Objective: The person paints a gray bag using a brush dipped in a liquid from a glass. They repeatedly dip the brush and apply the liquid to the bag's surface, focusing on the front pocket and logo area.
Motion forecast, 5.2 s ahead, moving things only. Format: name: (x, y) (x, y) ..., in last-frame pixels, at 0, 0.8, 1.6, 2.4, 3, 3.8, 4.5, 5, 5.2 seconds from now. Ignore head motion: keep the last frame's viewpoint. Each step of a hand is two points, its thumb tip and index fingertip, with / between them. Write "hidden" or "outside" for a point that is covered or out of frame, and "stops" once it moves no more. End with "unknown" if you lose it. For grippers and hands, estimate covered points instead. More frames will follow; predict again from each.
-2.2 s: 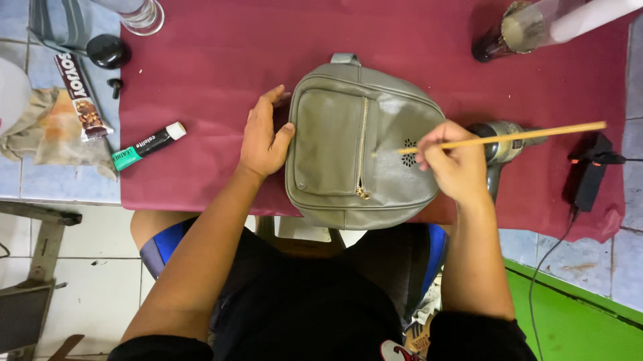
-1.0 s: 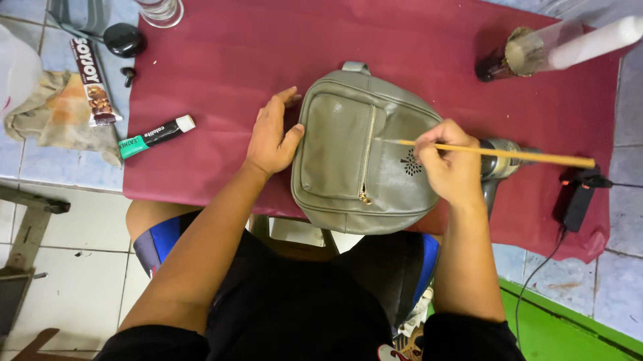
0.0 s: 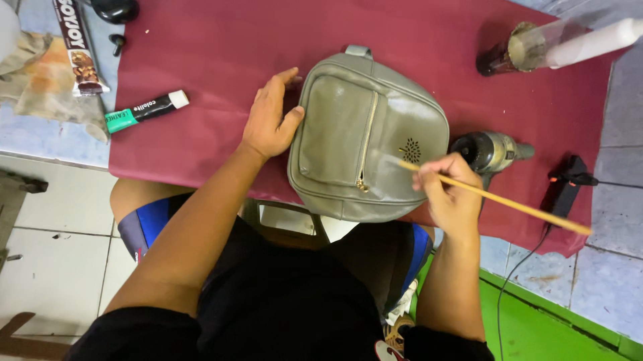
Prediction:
long wooden paintbrush: (480, 193) (478, 223) (448, 250) (426, 269) (467, 179) (473, 127) (484, 102) (483, 127) (478, 152)
left hand: (300, 111)/(297, 71) (292, 100)/(295, 68) (351, 198)/(349, 198) (294, 111)/(297, 100) (299, 127)/(300, 104) stops
right hand: (424, 169)/(421, 171) (434, 194)/(431, 195) (410, 215)/(414, 215) (400, 227)/(398, 230) (433, 154)/(432, 155) (431, 109)/(430, 107) (431, 100)/(427, 98) (435, 117)/(429, 114) (425, 153)/(421, 148)

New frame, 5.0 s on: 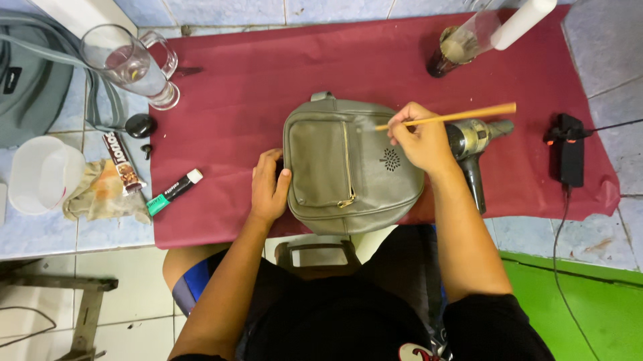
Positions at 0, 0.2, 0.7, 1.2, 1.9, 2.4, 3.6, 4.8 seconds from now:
long wooden paintbrush: (437, 119) (441, 140) (444, 197) (447, 204) (440, 149) (431, 136) (445, 192) (431, 200)
right hand: (395, 125)/(389, 125) (398, 156)/(393, 153) (396, 200)/(393, 200) (400, 203)/(395, 203) (404, 138)/(402, 138) (393, 129)/(392, 130) (404, 179)/(403, 177) (392, 179)/(392, 176)

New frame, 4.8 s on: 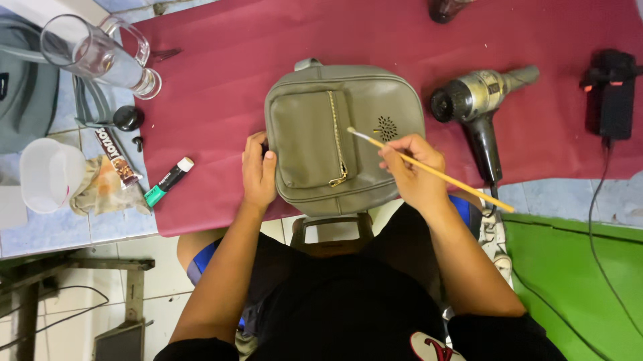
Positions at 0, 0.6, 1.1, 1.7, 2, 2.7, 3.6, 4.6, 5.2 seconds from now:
long wooden paintbrush: (430, 169) (431, 119) (416, 109) (441, 145) (437, 163) (435, 159) (433, 106) (445, 145) (451, 176)
right hand: (386, 149)/(386, 146) (381, 112)/(376, 115) (373, 104)/(367, 104) (390, 160)/(384, 158) (387, 168)/(381, 168) (390, 149)/(386, 147) (388, 106)/(388, 107) (401, 144)/(398, 144) (406, 172)/(401, 175)

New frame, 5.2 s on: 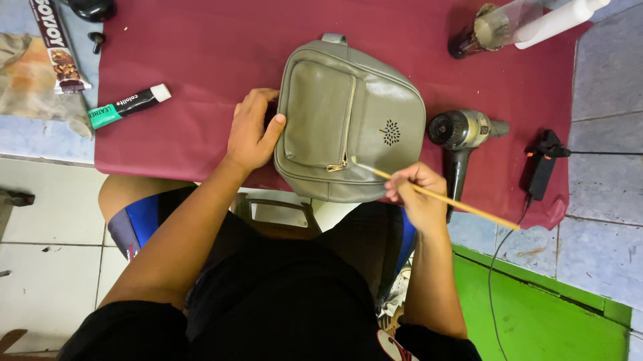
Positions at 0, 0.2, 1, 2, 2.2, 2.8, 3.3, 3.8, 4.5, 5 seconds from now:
long wooden paintbrush: (435, 195) (436, 216) (415, 227) (434, 196) (443, 162) (451, 73) (444, 136) (464, 148) (456, 83) (449, 84)
right hand: (396, 179)/(391, 181) (398, 196)/(398, 196) (383, 200)/(382, 201) (391, 183)/(391, 178) (394, 159)/(393, 154) (401, 80)/(399, 76) (396, 130)/(393, 129) (419, 129)/(418, 130) (408, 78)/(405, 79) (398, 82)/(395, 86)

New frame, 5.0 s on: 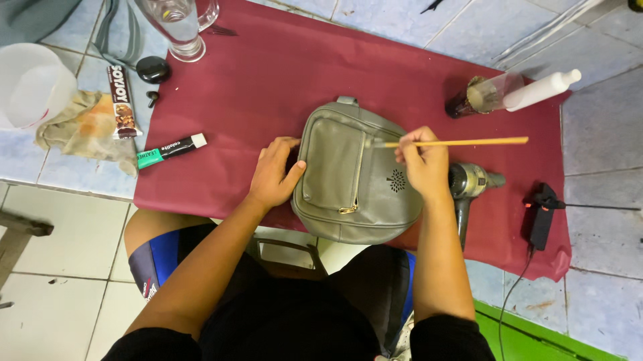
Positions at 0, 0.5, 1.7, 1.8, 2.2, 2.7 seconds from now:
long wooden paintbrush: (449, 143) (448, 161) (418, 164) (403, 164) (412, 161) (385, 154)
right hand: (404, 140)/(402, 143) (409, 149)/(407, 151) (379, 152)/(376, 153) (366, 160)/(361, 163) (373, 154)/(366, 160) (351, 138)/(350, 139)

